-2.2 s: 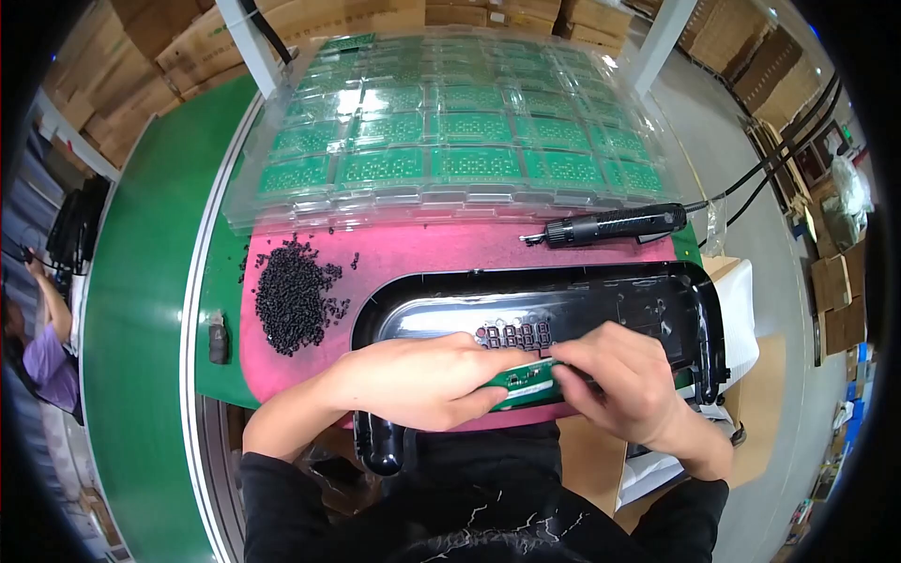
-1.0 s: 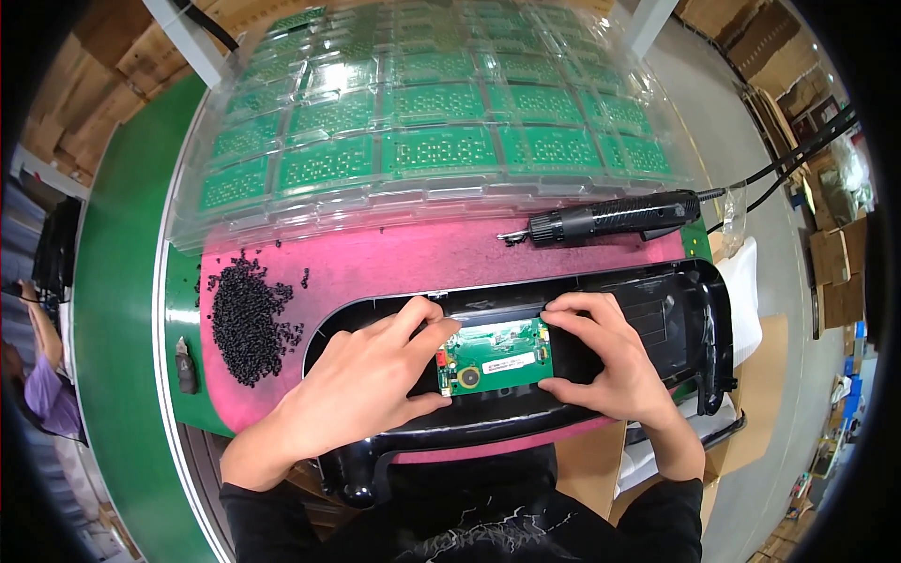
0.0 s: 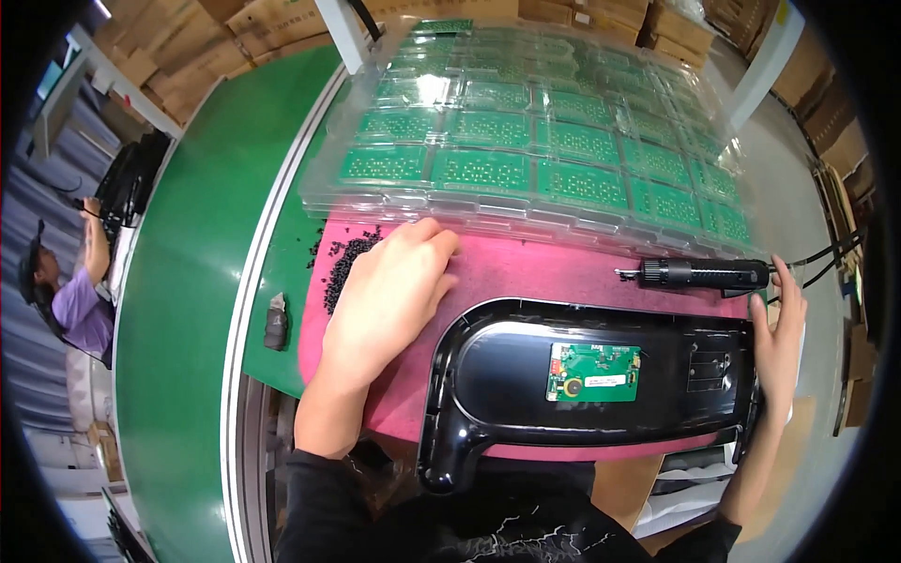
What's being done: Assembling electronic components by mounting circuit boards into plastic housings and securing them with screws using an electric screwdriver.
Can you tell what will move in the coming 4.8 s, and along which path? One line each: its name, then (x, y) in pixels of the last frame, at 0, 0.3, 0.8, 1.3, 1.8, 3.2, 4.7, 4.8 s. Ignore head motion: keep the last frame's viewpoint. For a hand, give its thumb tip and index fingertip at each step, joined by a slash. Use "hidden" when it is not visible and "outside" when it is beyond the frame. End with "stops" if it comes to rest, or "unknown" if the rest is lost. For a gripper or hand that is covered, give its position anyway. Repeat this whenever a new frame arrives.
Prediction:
black electric screwdriver: (701, 273) (706, 255) (746, 331) (742, 438) (732, 436) (744, 364) (666, 344) (669, 344)
left hand: (451, 275)/(452, 252) (437, 268)/(437, 255) (552, 313)/(562, 298) (574, 353)/(587, 349) (580, 376)/(586, 360) (511, 367)/(563, 359) (530, 337)/(564, 308) (529, 339)/(564, 310)
right hand: (762, 300)/(778, 261) (769, 248)/(793, 222) (833, 299)/(787, 235) unknown

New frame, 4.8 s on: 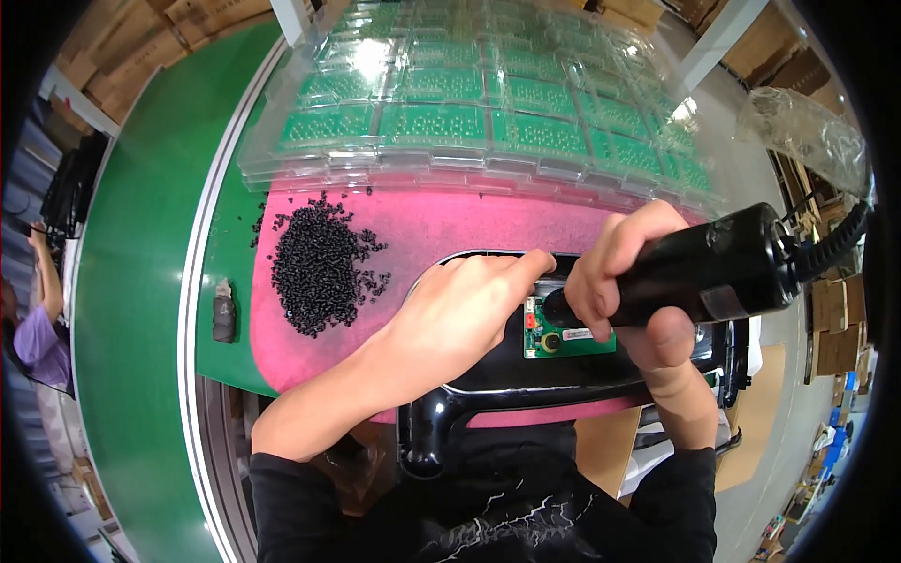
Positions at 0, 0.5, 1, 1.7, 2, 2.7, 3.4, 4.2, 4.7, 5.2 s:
green circuit board: (567, 331) (567, 331) (567, 331) (567, 331) (567, 331) (567, 331) (567, 331) (541, 342) (494, 320) (238, 357)
black plastic housing: (570, 345) (570, 345) (570, 345) (570, 345) (570, 345) (570, 345) (570, 345) (577, 343) (621, 195) (327, 276)
black electric screwdriver: (669, 279) (721, 327) (715, 345) (678, 368) (672, 360) (739, 365) (732, 348) (671, 218) stops
left hand: (501, 298)/(536, 263) (554, 327)/(576, 293) (542, 327)/(563, 309) (543, 292)/(525, 294) (540, 315)/(531, 306) (558, 352)/(559, 323) (532, 301)/(531, 298) (478, 282)/(474, 268) (339, 329)/(343, 315) unknown
right hand: (654, 324)/(620, 242) (828, 382)/(784, 301) (813, 396)/(765, 315) (683, 444)/(646, 348) (658, 439)/(629, 337) (806, 423)/(778, 338) (760, 377)/(727, 317) (744, 240)/(738, 222) (767, 418)/(776, 418) (677, 476)/(672, 466)

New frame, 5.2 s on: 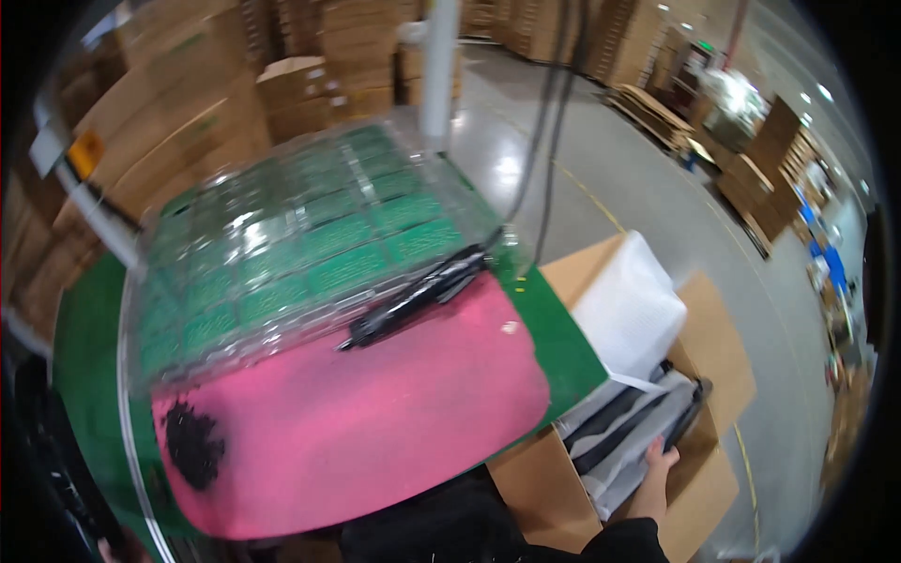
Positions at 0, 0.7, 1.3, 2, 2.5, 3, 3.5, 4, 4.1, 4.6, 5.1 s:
green circuit board: (171, 526) (109, 549) hidden hidden hidden hidden hidden hidden hidden hidden hidden
black plastic housing: (687, 415) (661, 424) (647, 426) (665, 466) (722, 385) (383, 441) (369, 442) (370, 433) stops
green circuit board: (178, 183) (178, 183) (178, 183) (178, 183) (178, 183) (178, 183) (178, 183) (139, 194) (141, 237) (316, 462) (358, 469)
right hand: (651, 452)/(641, 447) (663, 450)/(652, 450) (629, 455)/(636, 463) (685, 438)/(699, 437) (778, 424)/(774, 416) (434, 410)/(460, 424) (195, 209)/(198, 192) (192, 229)/(171, 185) (209, 293)/(182, 230) (365, 446)/(344, 414) (414, 449)/(406, 438)

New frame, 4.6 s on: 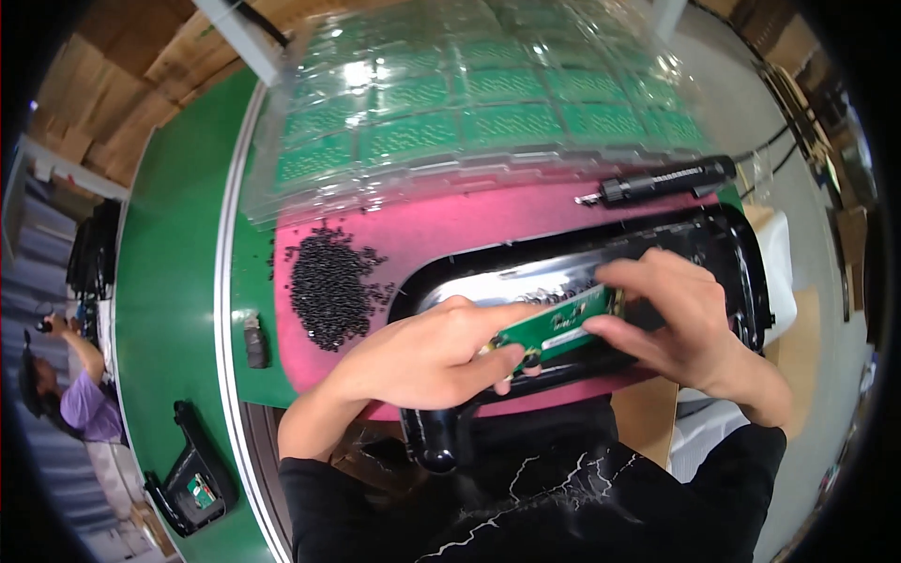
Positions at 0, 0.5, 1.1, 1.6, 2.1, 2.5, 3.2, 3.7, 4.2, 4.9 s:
black electric screwdriver: (664, 182) (664, 182) (664, 182) (664, 182) (664, 182) (664, 182) (673, 186) (668, 138) (703, 262) (703, 335)
green circuit board: (552, 329) (588, 351) (562, 302) stops
left hand: (514, 349)/(559, 316) (520, 389)/(557, 307) (515, 354)/(513, 283) (519, 353)/(518, 283) (519, 354)/(517, 285) (518, 353)/(518, 281) (522, 360)/(524, 267) (534, 328)/(523, 257) (550, 368)/(541, 344) (541, 327)/(550, 319)
right hand: (604, 321)/(612, 265) (643, 341)/(635, 324) (614, 333)/(604, 262) (614, 331)/(607, 263) (614, 330)/(606, 263) (616, 332)/(605, 265) (720, 184)/(723, 155) (712, 102)/(670, 85) (823, 221)/(734, 185) (818, 430)/(809, 305)

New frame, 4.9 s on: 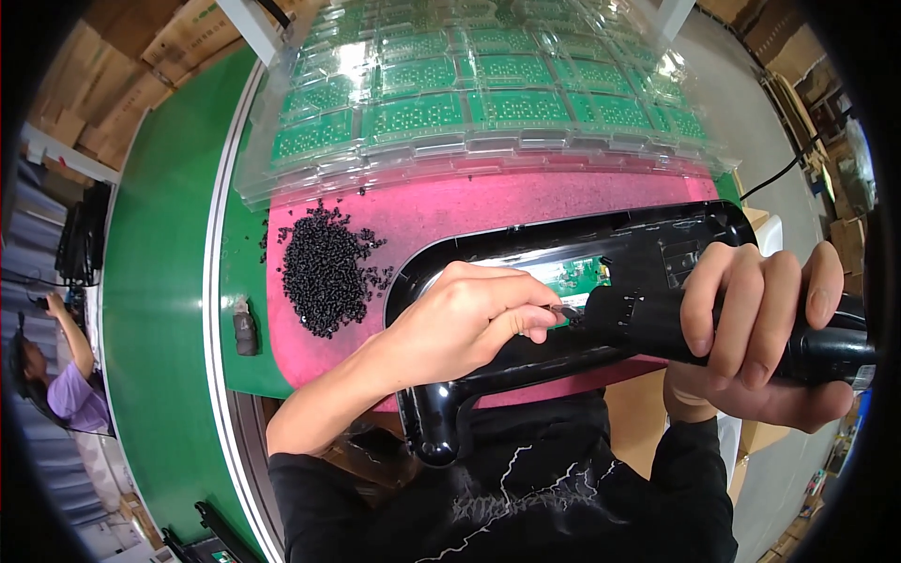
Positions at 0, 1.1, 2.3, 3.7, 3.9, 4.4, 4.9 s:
black electric screwdriver: (718, 328) (728, 238) (685, 289) (631, 225) (658, 253) (692, 303) (696, 295)
left hand: (543, 316)/(552, 307) (535, 325)/(528, 303) (547, 326)/(543, 305) (516, 272)/(496, 266) (534, 309)/(518, 291) (542, 331)/(530, 306) (537, 298)/(535, 286)
right hand: (823, 423)/(817, 303) (770, 267)/(700, 200) (835, 323)/(787, 238) (660, 265)/(587, 189) (782, 254)/(682, 195) (841, 357)/(795, 249) (793, 367)/(711, 256)

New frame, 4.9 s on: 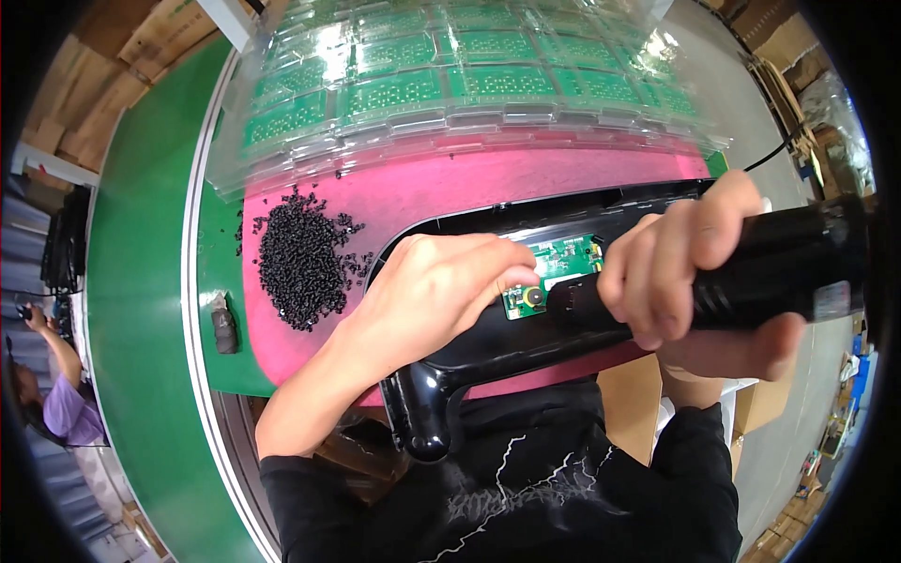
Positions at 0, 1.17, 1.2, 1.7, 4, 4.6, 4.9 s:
black electric screwdriver: (711, 274) (657, 316) (659, 314) (703, 327) (709, 193) stops
clear plastic tray: (462, 53) (462, 53) (462, 53) (462, 53) (478, 31) (479, 21) outside
left hand: (527, 281)/(524, 269) (508, 273)/(490, 260) (508, 277)/(491, 263) (531, 314)/(524, 290) (276, 363)/(265, 339) (372, 379)/(379, 367) (421, 393)/(431, 388)
right hand: (809, 353)/(719, 233) (627, 465)/(589, 297) (637, 456)/(592, 285) (814, 431)/(784, 288) (608, 78)/(626, 46) (568, 70)/(580, 44) outside

